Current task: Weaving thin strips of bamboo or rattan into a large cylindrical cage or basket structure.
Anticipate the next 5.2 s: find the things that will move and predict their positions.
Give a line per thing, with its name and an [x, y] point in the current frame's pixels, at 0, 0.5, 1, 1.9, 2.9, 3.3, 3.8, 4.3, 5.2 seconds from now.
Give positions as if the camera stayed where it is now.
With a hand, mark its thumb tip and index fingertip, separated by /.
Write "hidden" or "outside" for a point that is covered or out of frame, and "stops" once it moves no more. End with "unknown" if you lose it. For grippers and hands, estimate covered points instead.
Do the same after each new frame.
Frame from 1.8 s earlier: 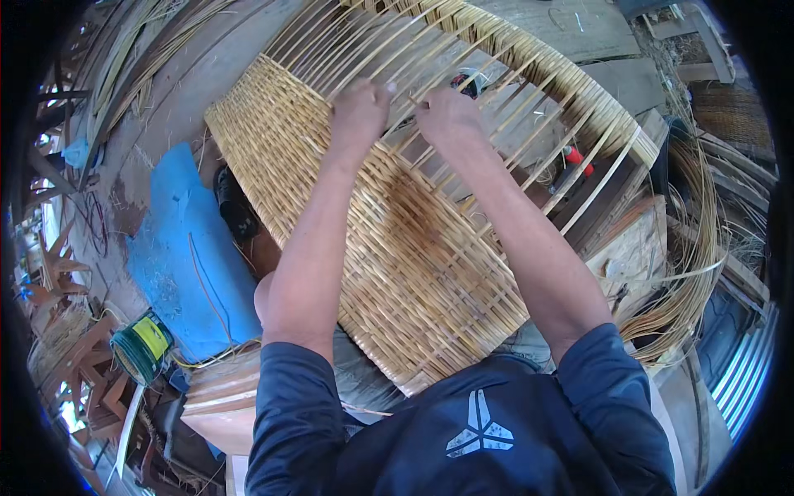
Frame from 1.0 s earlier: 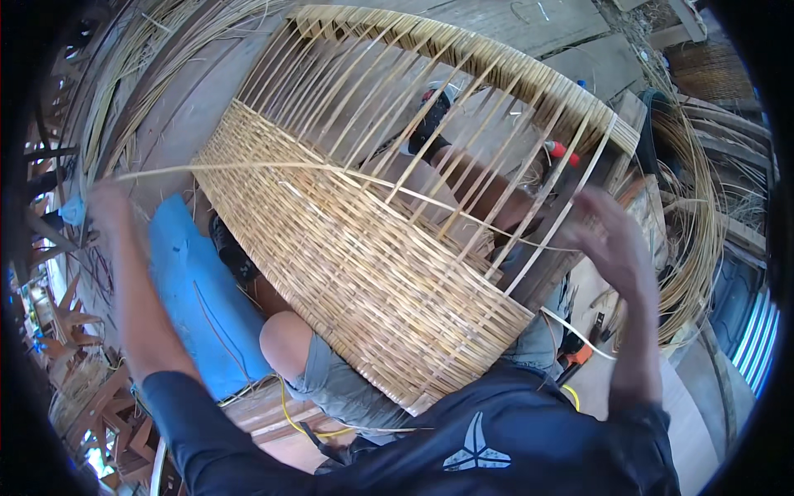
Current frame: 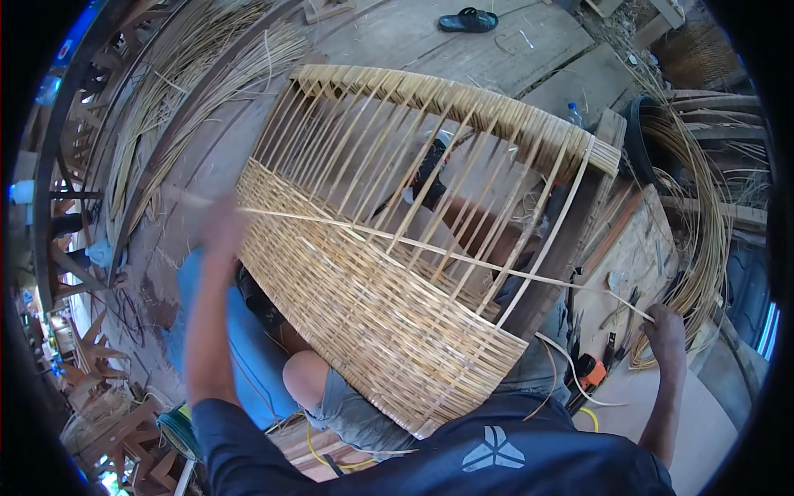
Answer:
woven rattan panel on wooden frame: [403, 242] [403, 242] [403, 242] [403, 242] [403, 242] [403, 242] [427, 275] [427, 277] [440, 281]
pale rattan strip: [434, 249] [446, 253] [464, 255] [444, 250] [420, 269] [417, 273] [426, 271] [426, 271] [434, 274]
left hand: [244, 213]/[237, 203] [238, 222]/[234, 225] [315, 230]/[307, 225] [253, 224]/[250, 228] [297, 191]/[286, 201] [296, 188]/[285, 195] [298, 189]/[286, 194] [300, 184]/[289, 188] [307, 191]/[292, 188]
right hand: [646, 329]/[651, 320] [645, 333]/[651, 326] [647, 337]/[653, 330] [602, 359]/[604, 349] [532, 361]/[525, 340] [552, 355]/[532, 336] [537, 348]/[521, 333] [539, 348]/[528, 327] [540, 349]/[531, 327]

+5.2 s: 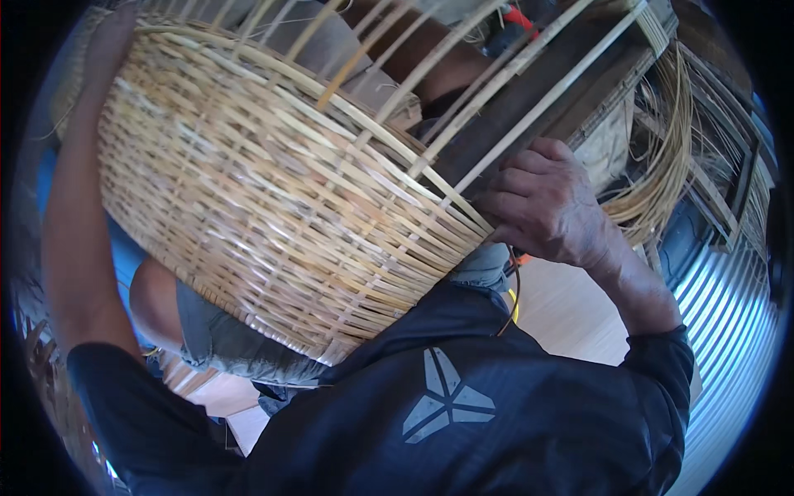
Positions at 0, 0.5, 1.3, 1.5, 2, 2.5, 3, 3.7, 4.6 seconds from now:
woven rattan panel on wooden frame: [335, 105] [312, 90] [277, 79] [267, 82] [263, 88] [387, 129] [409, 136] [306, 93] [305, 116]
pale rattan strip: [325, 94] [310, 56] [252, 49] [252, 49] [252, 49] [252, 49] [252, 49] [240, 93] [256, 127]
tan-brown rattan strip: [515, 304] [515, 304] [515, 304] [515, 304] [515, 304] [515, 304] [484, 336] [495, 307] [495, 307]
left hand: [146, 8]/[129, 15] [133, 3]/[131, 12] [307, 146]/[295, 57] [324, 168]/[319, 86] [343, 299]/[279, 261] [443, 245]/[469, 183] [425, 238]/[454, 187] [144, 16]/[141, 12] [134, 8]/[128, 22]
right hand: [500, 241]/[490, 205] [395, 208]/[402, 124] [372, 196]/[378, 128] [374, 188]/[371, 118] [570, 175]/[569, 126] [503, 197]/[500, 180] [473, 208]/[475, 192] [482, 225]/[483, 185] [486, 192]/[485, 181]

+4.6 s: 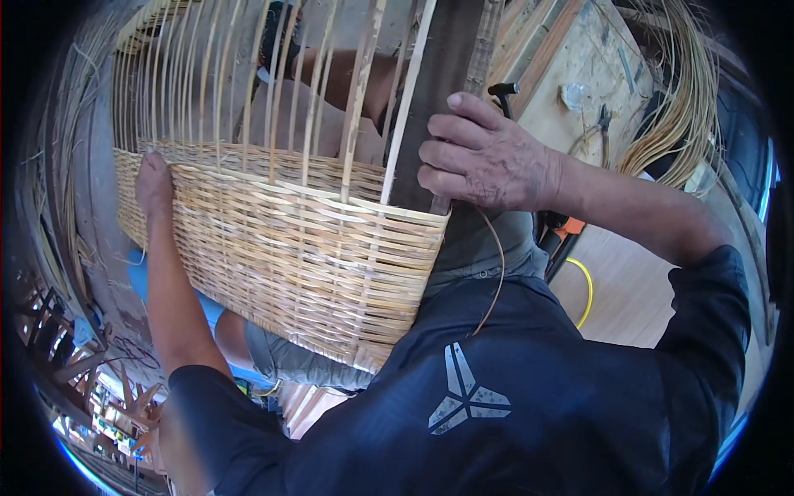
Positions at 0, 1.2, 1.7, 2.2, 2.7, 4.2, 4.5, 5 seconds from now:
woven rattan panel on wooden frame: [298, 180] [261, 145] stops
tan-brown rattan strip: [499, 285] [449, 327] [373, 482] [337, 153] [291, 155] [471, 147] [458, 147] [575, 196]
left hand: [152, 149]/[155, 156] [461, 362]/[422, 329] outside [629, 378]/[654, 348] [384, 174]/[406, 170] [391, 128]/[376, 102] [380, 124]/[366, 113] [329, 91]/[329, 85]
right hand: [449, 181]/[431, 174] [491, 318]/[472, 298] [650, 317]/[596, 289] [627, 331]/[634, 275] [604, 183]/[611, 158] [517, 186]/[518, 179] [486, 171]/[488, 161] [343, 99]/[354, 90]

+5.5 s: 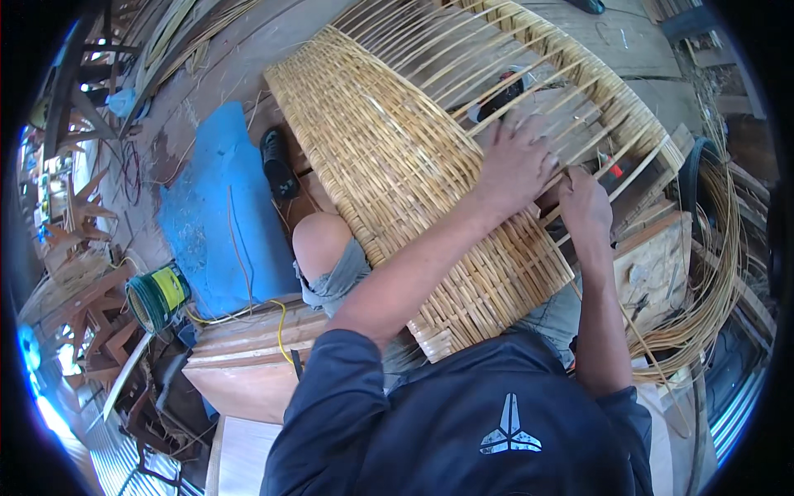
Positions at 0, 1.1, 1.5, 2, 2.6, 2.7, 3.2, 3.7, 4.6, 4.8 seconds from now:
tan-brown rattan strip: [627, 322] [530, 149] [614, 261] [524, 128] [611, 239] [613, 244] [421, 53] [490, 121] [504, 122] [510, 137]
left hand: [555, 161]/[544, 143] [488, 80]/[488, 85] [523, 117]/[512, 121] [512, 98]/[511, 97] [492, 94]/[484, 97] [491, 95]/[482, 99] [409, 32]/[403, 32] [447, 63]/[442, 80] [289, 38]/[286, 30] [401, 72]/[408, 58]
right hand: [569, 178]/[571, 179] [567, 165]/[575, 152] [542, 140]/[543, 146] [534, 131]/[540, 130] [499, 98]/[509, 109] [500, 101]/[508, 111] [476, 65]/[488, 61] [467, 85]/[471, 91] [628, 293]/[632, 277] [635, 314]/[634, 315]

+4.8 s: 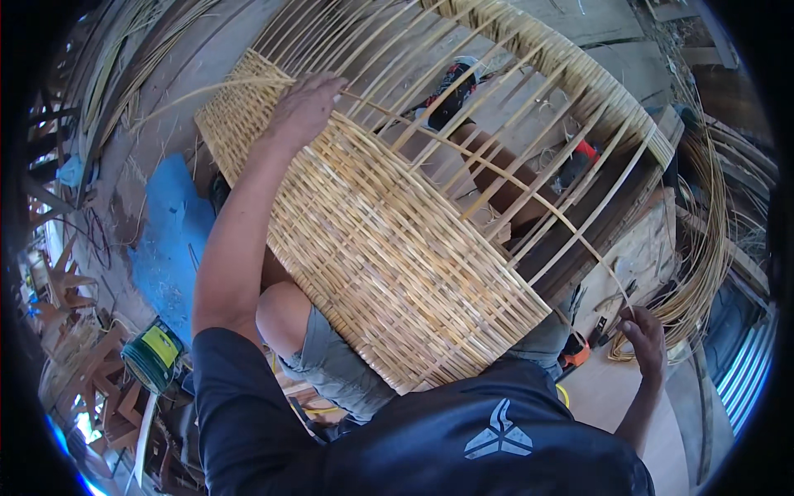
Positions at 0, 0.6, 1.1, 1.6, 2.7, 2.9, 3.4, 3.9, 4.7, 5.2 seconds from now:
woven rattan panel on wooden frame: [422, 174] [422, 174] [422, 174] [422, 174] [431, 227] [431, 227] [387, 207] [448, 219] [350, 218] [362, 169]
tan-brown rattan strip: [465, 151] [448, 170] [452, 172] [452, 228] [433, 249] [435, 256] [327, 182] stops
left hand: [329, 97]/[335, 77] [201, 93]/[199, 85] [336, 112]/[338, 105] [256, 78]/[250, 74] [294, 73]/[274, 81] [290, 74]/[270, 82] [242, 172]/[224, 156] [278, 235]/[306, 223] [265, 327]/[273, 304] [310, 292]/[315, 281]
right hand: [622, 325]/[621, 319] [585, 325]/[571, 323] [586, 334]/[576, 339] [547, 334]/[551, 321] [553, 304]/[551, 287] [558, 298]/[555, 284] [623, 256]/[620, 238] [586, 219]/[603, 206] [477, 134]/[488, 113] [614, 197]/[608, 183]

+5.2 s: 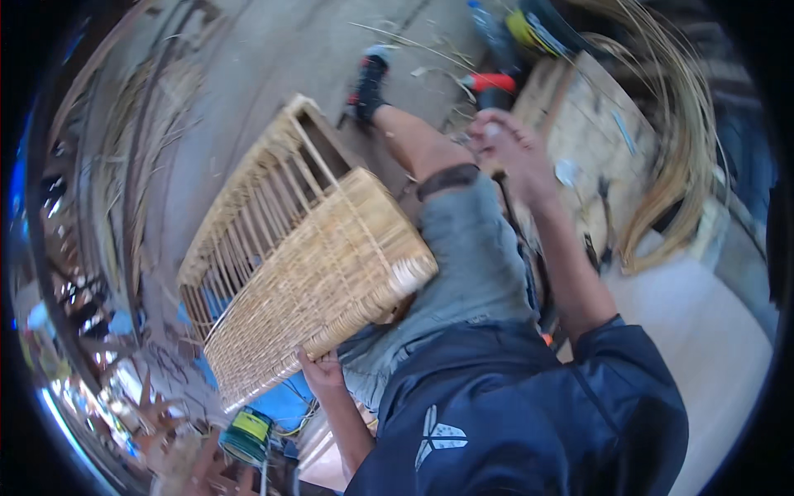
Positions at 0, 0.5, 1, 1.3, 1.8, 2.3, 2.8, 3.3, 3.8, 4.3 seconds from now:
woven rattan panel on wooden frame: [292, 242] [293, 258] [292, 257] [281, 255] [261, 280] [264, 262] [263, 277] [273, 259] [285, 251] [295, 243]
tan-brown rattan strip: [242, 279] [242, 279] [242, 279] [242, 279] [242, 279] [242, 279] [242, 279] [254, 264] [269, 248] [280, 244]
hammer with wrapped black handle: [511, 223] [511, 223] [511, 223] [511, 223] [511, 223] [521, 226] [462, 224] [390, 252] [367, 229] [365, 192]
left hand: [296, 349]/[303, 338] [298, 343]/[309, 329] [298, 341]/[322, 333] [299, 343]/[325, 332] [330, 287]/[310, 272] [355, 267]/[329, 249] [298, 285]/[277, 281] [243, 283]/[242, 279] [248, 277]/[244, 284] [245, 277]/[249, 288]
right hand: [489, 132]/[478, 121] [590, 265]/[590, 263] [543, 278]/[546, 274] [532, 251]/[553, 226] [578, 229]/[596, 220] [533, 212]/[534, 216] [500, 165]/[496, 167] [434, 192]/[434, 199] [411, 177]/[410, 184] [405, 144]/[404, 156]

